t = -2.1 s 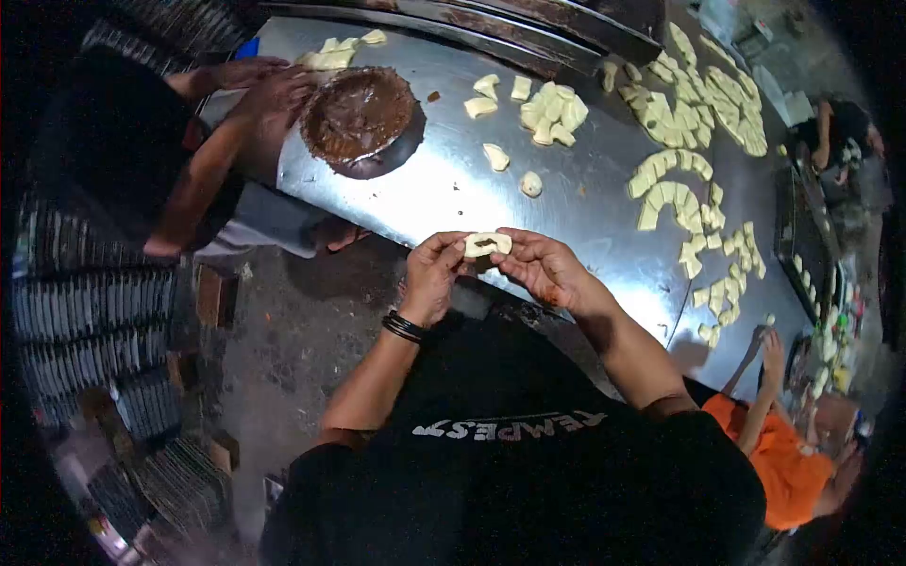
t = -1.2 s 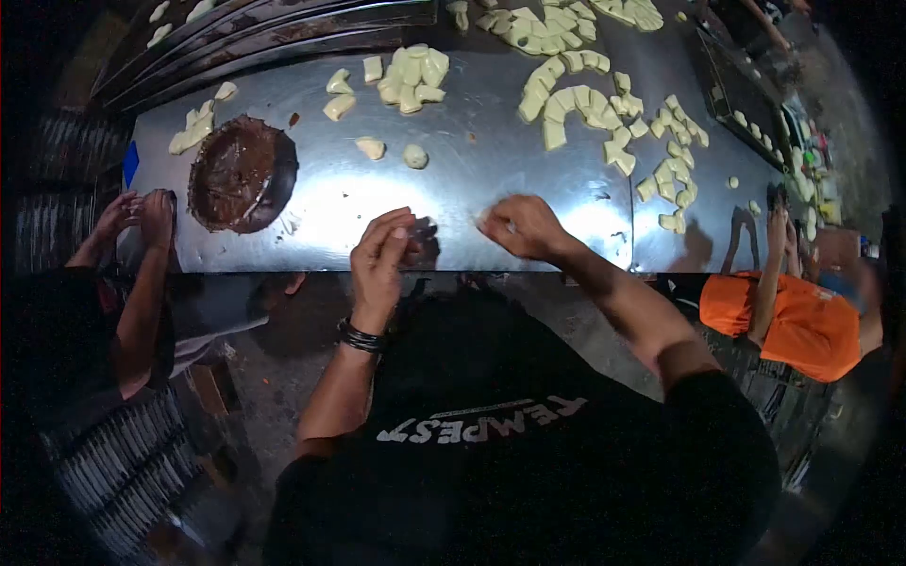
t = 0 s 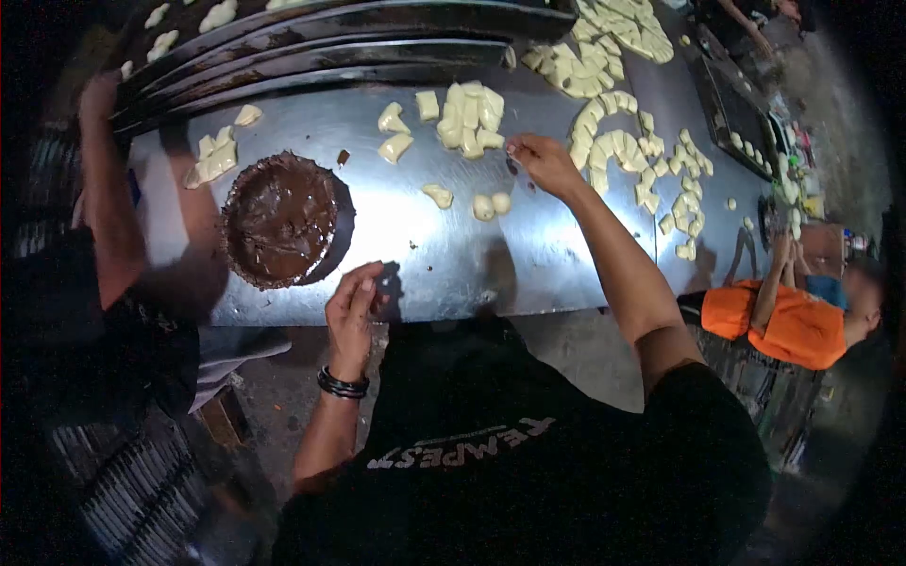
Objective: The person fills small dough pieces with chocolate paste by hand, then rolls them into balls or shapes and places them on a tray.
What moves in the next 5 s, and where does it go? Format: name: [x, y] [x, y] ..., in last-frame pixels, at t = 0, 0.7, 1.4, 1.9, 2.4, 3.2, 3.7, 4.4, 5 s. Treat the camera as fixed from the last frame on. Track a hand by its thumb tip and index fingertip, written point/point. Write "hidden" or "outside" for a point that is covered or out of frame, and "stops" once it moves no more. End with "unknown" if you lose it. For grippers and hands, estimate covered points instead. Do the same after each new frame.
small pale dough piece: [490, 139] [552, 216] [355, 311] [311, 261] [448, 219] [305, 253] [245, 270] [397, 278] [360, 293]
left hand: [371, 277]/[381, 267] [530, 269]/[513, 251] [324, 322]/[323, 292] [314, 347]/[318, 332] [410, 340]/[411, 327] [239, 367]/[244, 357] [232, 363]/[237, 352] [368, 301]/[379, 276] [330, 311]/[345, 285]
right hand: [508, 150]/[507, 151] [558, 222]/[549, 208] [363, 306]/[333, 299] [315, 252]/[298, 257] [466, 211]/[430, 195] [258, 233]/[231, 228] [246, 264]/[237, 265] [409, 270]/[380, 246] [381, 283]/[358, 261]

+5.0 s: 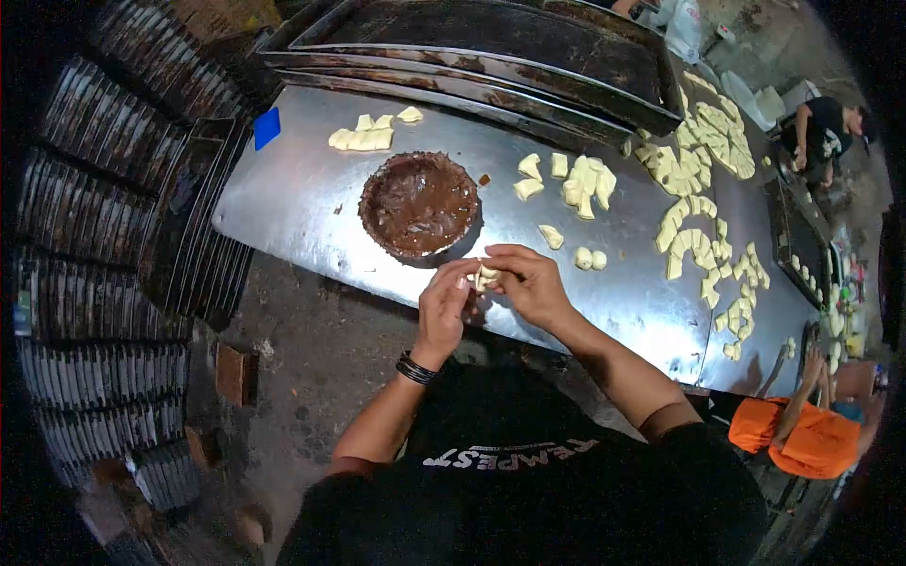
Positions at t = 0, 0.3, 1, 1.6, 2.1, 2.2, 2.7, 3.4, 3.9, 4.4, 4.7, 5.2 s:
small pale dough piece: [486, 276] [514, 273] [587, 305] [516, 338] [600, 319] [641, 302] [634, 287] [624, 267] [586, 240] stops
small pale dough piece: [551, 236] [551, 236] [551, 236] [551, 236] [551, 236] [551, 236] [551, 236] [551, 236] [552, 238] [539, 337] [466, 259] [451, 223]
left hand: [460, 276]/[475, 265] [500, 270]/[516, 267] [612, 312]/[607, 301] [515, 329]/[517, 323] [550, 329]/[558, 324] [559, 321]/[567, 318] [560, 338]/[568, 332] [544, 252]/[544, 232] [560, 241]/[551, 239] [540, 310]/[514, 293] [427, 292]/[438, 278] [373, 278]/[378, 261]
right hand: [504, 275]/[491, 252] [528, 273]/[533, 263] [615, 319]/[611, 302] [527, 329]/[524, 320] [615, 327]/[612, 319] [645, 328]/[642, 316] [627, 330]/[623, 322] [620, 251]/[621, 250] [585, 248]/[585, 220] [554, 340]/[524, 298] [473, 268]/[448, 257] [452, 225]/[439, 220]

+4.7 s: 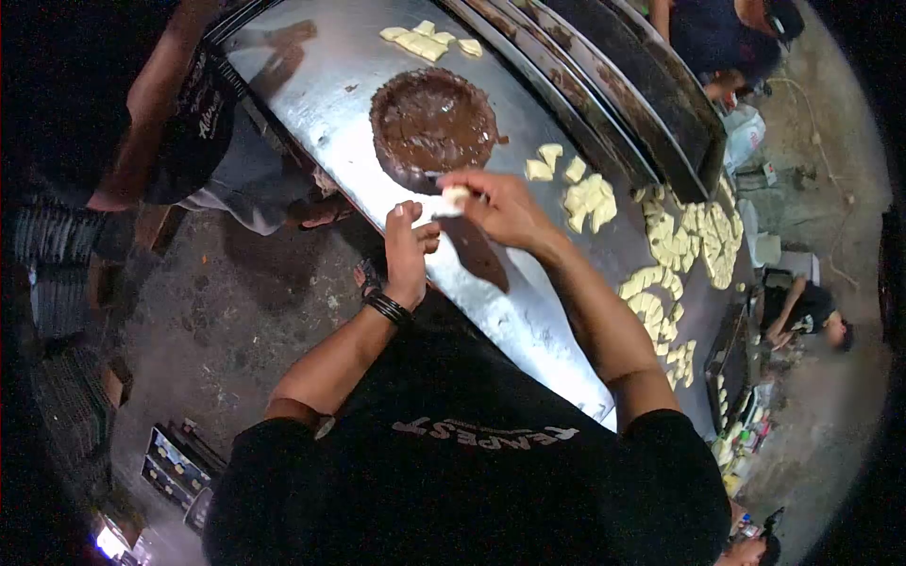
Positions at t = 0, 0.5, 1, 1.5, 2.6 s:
small pale dough piece: [456, 195] [457, 155] [553, 172] [529, 299] [567, 342]
left hand: [398, 206]/[414, 201] [353, 164]/[365, 153] [462, 237]/[468, 210] [517, 293]/[527, 292] [572, 372]/[575, 317]
right hand: [462, 205]/[444, 181] [462, 156]/[451, 144] [585, 185]/[563, 155] [543, 309]/[533, 275] [565, 344]/[570, 328]

